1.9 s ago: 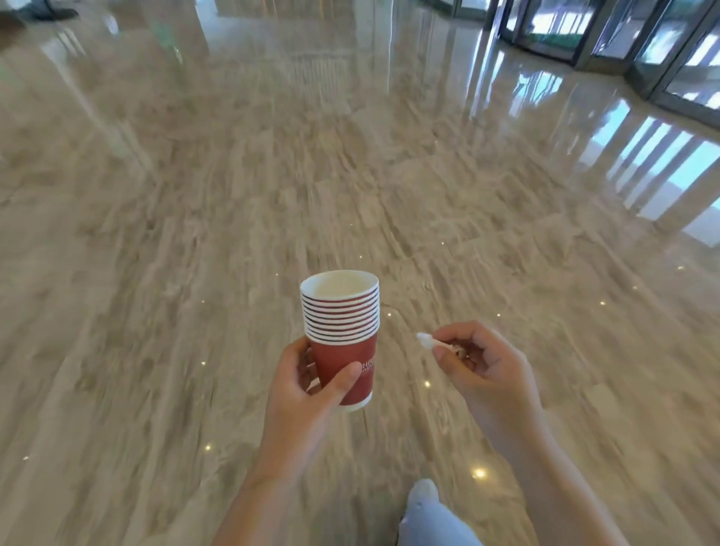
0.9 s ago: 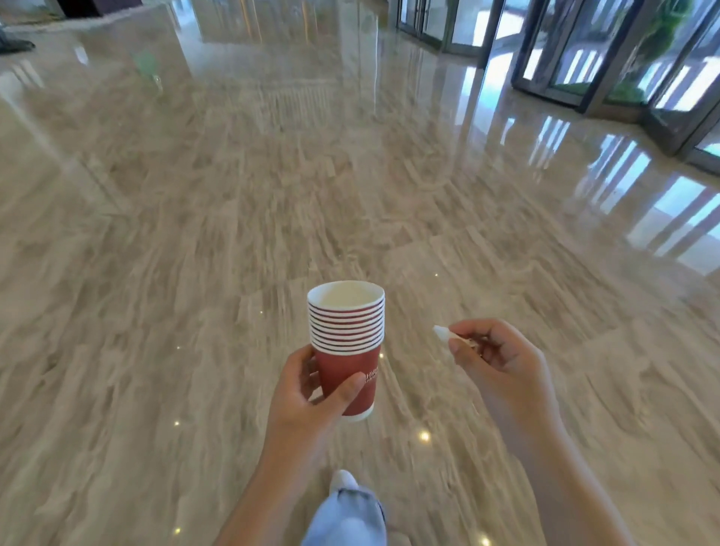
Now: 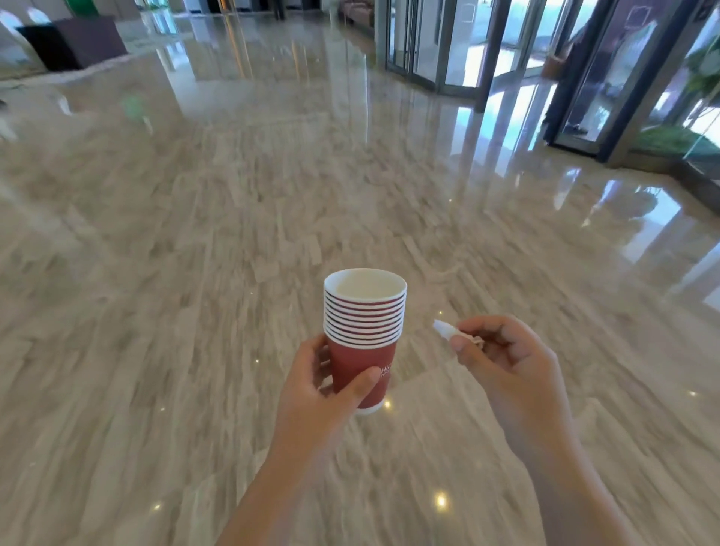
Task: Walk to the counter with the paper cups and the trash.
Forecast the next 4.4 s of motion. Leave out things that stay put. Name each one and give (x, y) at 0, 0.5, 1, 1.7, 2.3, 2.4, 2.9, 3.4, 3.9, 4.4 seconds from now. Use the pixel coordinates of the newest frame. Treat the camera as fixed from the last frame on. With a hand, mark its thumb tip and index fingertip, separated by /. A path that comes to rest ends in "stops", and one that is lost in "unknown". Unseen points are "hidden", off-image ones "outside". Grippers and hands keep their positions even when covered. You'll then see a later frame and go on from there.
stack of red paper cups: (363, 339) (299, 182) (316, 117) (325, 71) (318, 53) (320, 50) (319, 34) (311, 25) (330, 14) (329, 18)
white scrap of paper trash: (452, 332) (344, 156) (354, 106) (350, 60) (338, 44) (339, 42) (335, 30) (326, 19) (341, 12) (339, 11)
left hand: (378, 379)/(346, 337) (314, 193)/(294, 184) (321, 121)/(313, 121) (329, 75)/(323, 74) (320, 57)/(315, 53) (322, 53)/(317, 50) (321, 36)/(317, 36) (313, 27)/(310, 27) (331, 14)/(328, 16) (330, 21)/(328, 18)
right hand: (447, 340)/(457, 335) (344, 161)/(345, 154) (355, 110)/(354, 103) (351, 65)/(351, 58) (339, 48)/(338, 41) (340, 46)/(339, 40) (336, 33)/(335, 27) (327, 22)/(326, 18) (342, 14)/(341, 10) (340, 13)/(339, 9)

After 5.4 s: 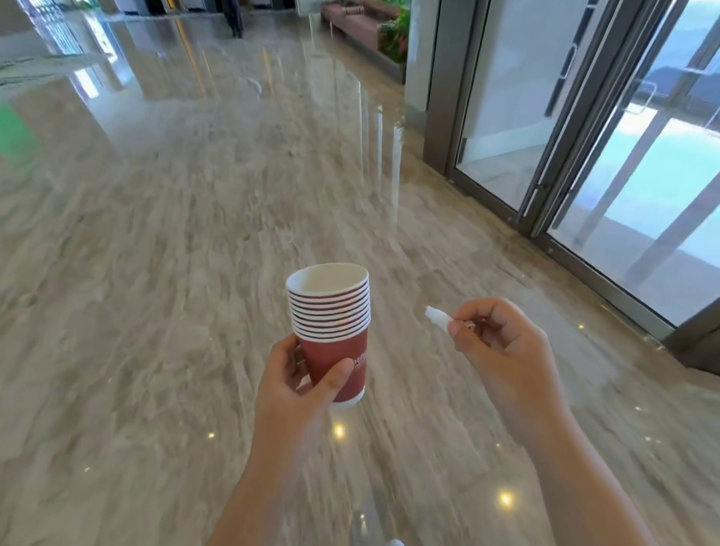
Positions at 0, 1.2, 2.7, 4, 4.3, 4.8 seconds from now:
stack of red paper cups: (331, 334) (310, 83) (326, 18) (347, 8) (358, 0) outside
white scrap of paper trash: (443, 321) (340, 74) (341, 20) (359, 4) outside outside
left hand: (348, 370)/(319, 335) (316, 87)/(306, 87) (327, 21)/(323, 21) (348, 9)/(346, 9) (359, 1)/(357, 2) outside/(366, 2)
right hand: (444, 326)/(450, 325) (342, 79)/(341, 70) (343, 22)/(342, 18) (360, 6)/(359, 3) outside outside

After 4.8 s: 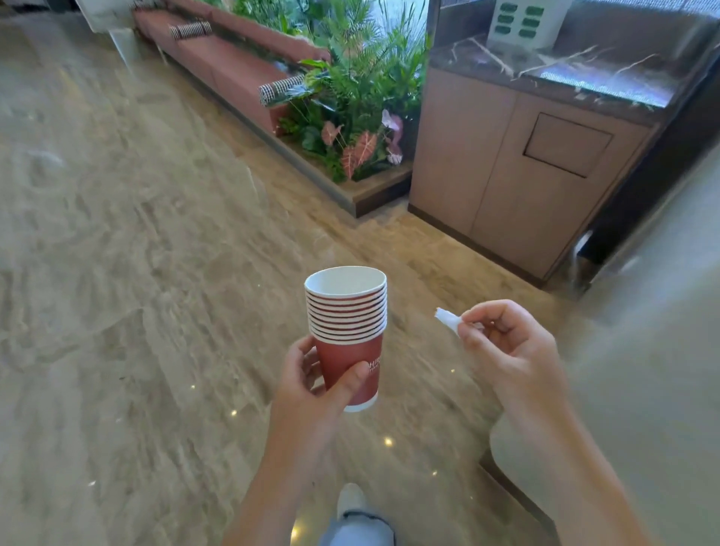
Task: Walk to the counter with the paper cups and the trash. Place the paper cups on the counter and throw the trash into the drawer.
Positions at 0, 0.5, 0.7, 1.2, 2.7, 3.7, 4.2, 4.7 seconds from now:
stack of red paper cups: (348, 338) (381, 181) (411, 138) (466, 83) (550, 25) (586, 28) (596, 26) (601, 24)
white scrap of paper trash: (452, 321) (448, 181) (470, 139) (511, 92) (585, 23) (605, 27) (614, 25) (614, 27)
left hand: (371, 374)/(332, 333) (392, 200)/(371, 189) (418, 151)/(401, 146) (471, 91)/(458, 93) (551, 34)/(546, 28) (587, 39)/(579, 30) (597, 36)/(589, 29) (603, 34)/(593, 27)
right hand: (454, 327)/(460, 329) (450, 188)/(451, 179) (472, 145)/(473, 136) (513, 98)/(514, 90) (581, 29)/(583, 23) (607, 27)/(607, 26) (615, 27)/(615, 23) (615, 29)/(615, 26)

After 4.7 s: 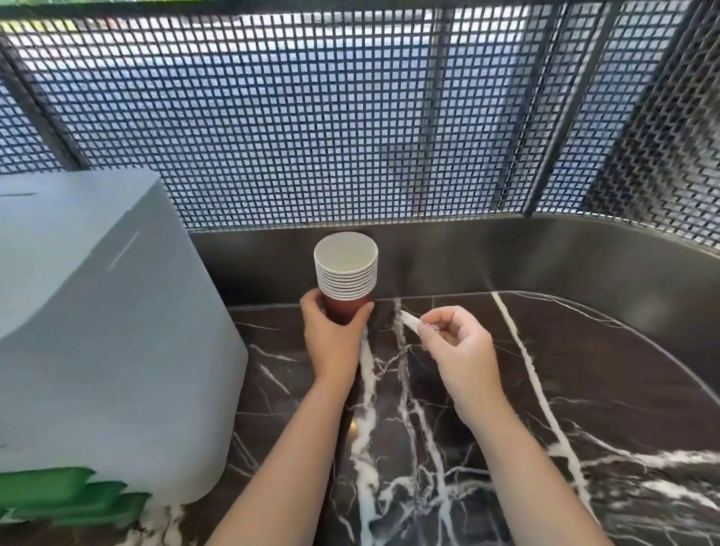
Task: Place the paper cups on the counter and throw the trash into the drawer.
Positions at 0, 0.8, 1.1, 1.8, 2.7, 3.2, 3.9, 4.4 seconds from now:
white scrap of paper trash: (414, 323) (415, 325) (419, 341) (466, 535) hidden hidden hidden hidden
left hand: (370, 304)/(329, 289) (372, 307)/(324, 283) (362, 326)/(312, 304) outside/(347, 518) unknown
right hand: (417, 324)/(420, 325) (419, 326)/(421, 324) (424, 342)/(425, 343) (469, 529)/outside unknown

